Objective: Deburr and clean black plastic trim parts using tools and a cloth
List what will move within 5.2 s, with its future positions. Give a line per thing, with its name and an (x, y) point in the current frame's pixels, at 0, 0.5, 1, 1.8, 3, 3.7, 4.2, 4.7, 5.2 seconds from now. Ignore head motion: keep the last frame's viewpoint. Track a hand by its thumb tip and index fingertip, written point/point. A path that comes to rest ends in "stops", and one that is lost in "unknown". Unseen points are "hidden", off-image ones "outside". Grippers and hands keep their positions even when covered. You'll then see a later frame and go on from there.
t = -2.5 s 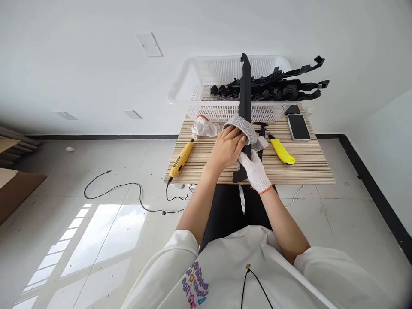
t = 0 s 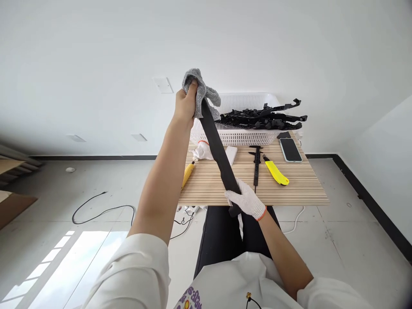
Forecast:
long black plastic trim part: (218, 149) (226, 151) (223, 149) (225, 147) (223, 152) (218, 152) (227, 150) (220, 150) (222, 148)
gray cleaning cloth: (200, 89) (215, 94) (212, 88) (216, 83) (220, 94) (217, 87) (215, 81) (206, 88) (208, 91)
left hand: (196, 75)/(204, 92) (216, 78)/(223, 93) (202, 64)/(228, 85) (221, 86)/(213, 87) (217, 82)/(210, 97) unknown
right hand: (226, 191)/(227, 190) (226, 190)/(229, 190) (224, 194)/(228, 194) (227, 192)/(231, 194) stops

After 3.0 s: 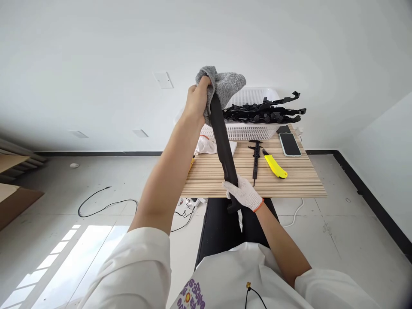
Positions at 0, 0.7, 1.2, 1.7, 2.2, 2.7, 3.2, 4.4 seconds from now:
long black plastic trim part: (222, 143) (218, 145) (226, 142) (219, 141) (221, 139) (228, 138) stops
gray cleaning cloth: (218, 86) (215, 79) (213, 73) (204, 80) (207, 83) (211, 78) (216, 78) (205, 77)

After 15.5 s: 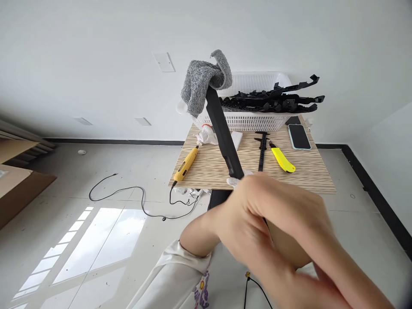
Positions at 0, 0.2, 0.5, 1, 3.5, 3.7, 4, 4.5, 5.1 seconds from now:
long black plastic trim part: hidden (227, 147) (223, 139) (223, 138) (218, 136) (213, 138) (209, 136) stops
gray cleaning cloth: (203, 81) (203, 81) (203, 81) (205, 76) hidden (168, 72) (156, 80) (156, 76) (144, 72)

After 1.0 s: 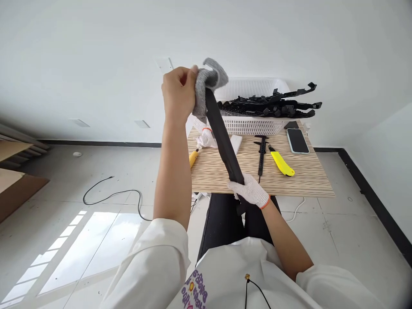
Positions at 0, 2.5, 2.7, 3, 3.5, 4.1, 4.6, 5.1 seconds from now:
long black plastic trim part: (223, 142) (219, 140) (214, 142) (211, 140) (211, 140) (209, 142) (209, 143) (205, 148)
gray cleaning cloth: (207, 82) hidden (172, 78) (161, 86) (162, 82) (151, 79) (146, 82) (142, 91)
right hand: (226, 186)/(234, 186) (227, 189)/(236, 190) (227, 191)/(233, 191) (226, 193)/(233, 192) (226, 193)/(233, 192) stops

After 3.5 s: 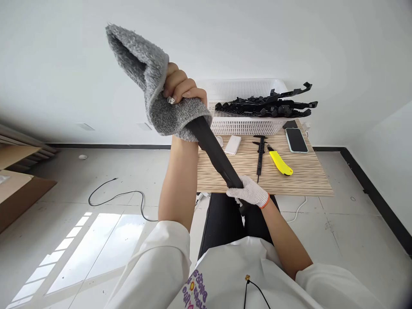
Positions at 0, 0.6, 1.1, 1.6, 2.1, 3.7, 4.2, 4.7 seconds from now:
long black plastic trim part: (208, 141) (205, 142) (206, 143) (202, 148) (201, 152) (215, 139) (225, 154) (220, 157)
gray cleaning cloth: (158, 87) (148, 84) (144, 87) (140, 95) (128, 101) hidden (216, 127) (208, 119)
left hand: (168, 69)/(169, 86) (154, 59)/(172, 74) (148, 67)/(160, 68) (149, 73)/(157, 78) (129, 74)/(152, 93) unknown
right hand: (224, 193)/(231, 191) (225, 194)/(231, 192) (224, 195)/(231, 192) (224, 195)/(231, 193) (224, 197)/(232, 194) (227, 187)/(233, 188) (225, 182)/(231, 184) (222, 186)/(231, 187)

